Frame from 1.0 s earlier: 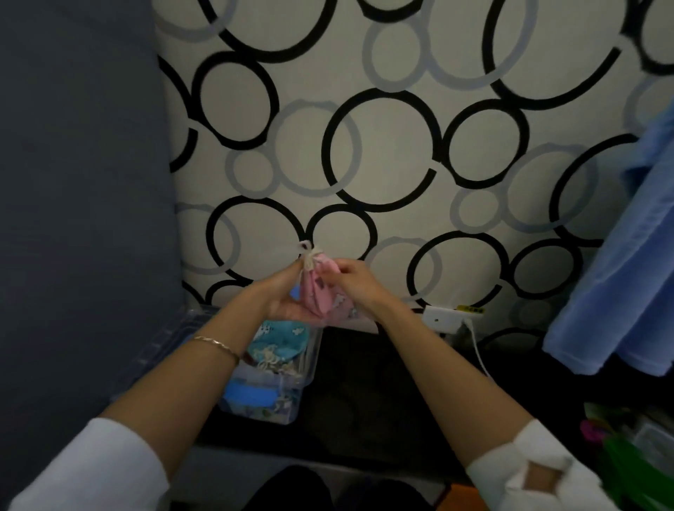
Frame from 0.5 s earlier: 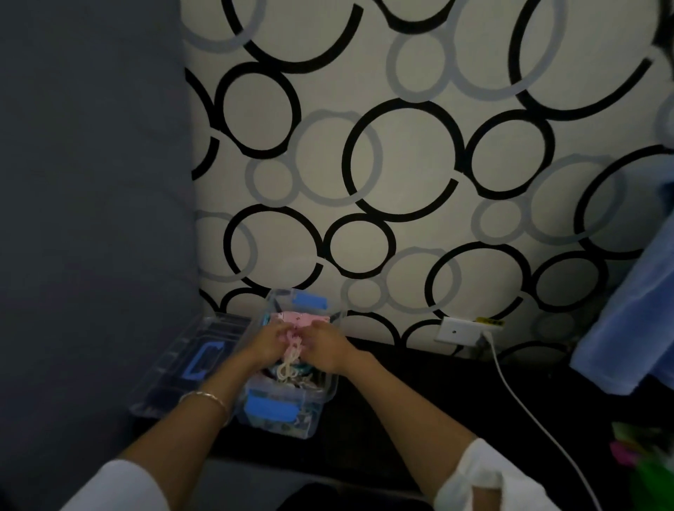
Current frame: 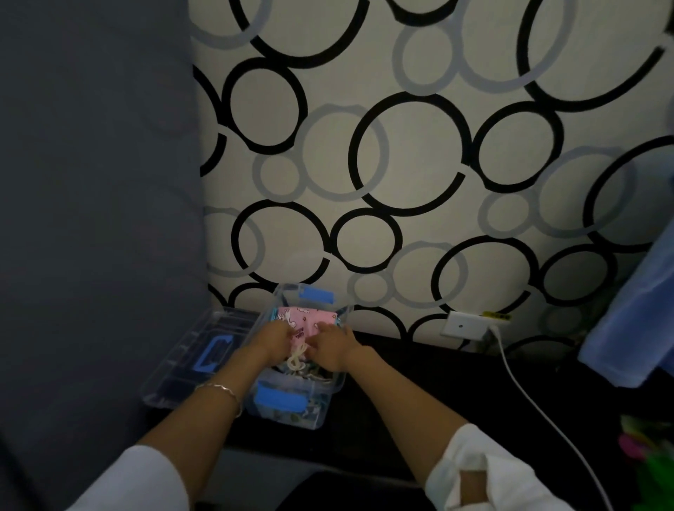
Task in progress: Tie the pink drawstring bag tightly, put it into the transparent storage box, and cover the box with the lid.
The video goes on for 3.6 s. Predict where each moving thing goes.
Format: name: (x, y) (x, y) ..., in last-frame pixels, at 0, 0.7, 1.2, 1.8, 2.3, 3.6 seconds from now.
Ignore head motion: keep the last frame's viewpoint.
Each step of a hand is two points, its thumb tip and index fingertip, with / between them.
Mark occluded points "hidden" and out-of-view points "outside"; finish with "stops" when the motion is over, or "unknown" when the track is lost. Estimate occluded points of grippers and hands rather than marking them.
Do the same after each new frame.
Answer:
pink drawstring bag: (303, 328) (291, 331) (297, 330) (298, 334) (298, 334) (371, 358)
clear lid with blue handle: (204, 356) (201, 360) (212, 307) (292, 283) (299, 335) (381, 356)
transparent storage box with blue latches: (298, 369) (298, 369) (298, 369) (298, 369) (298, 369) (374, 386)
left hand: (286, 339)/(292, 340) (215, 404)/(224, 391) (199, 330)/(201, 333) (242, 296)/(227, 277) (256, 361)/(232, 362) (320, 320)/(326, 322)
right hand: (304, 349)/(305, 342) (308, 334)/(306, 338) (283, 370)/(312, 374) (317, 297)/(336, 288) (328, 332)/(324, 329) (434, 328)/(437, 345)

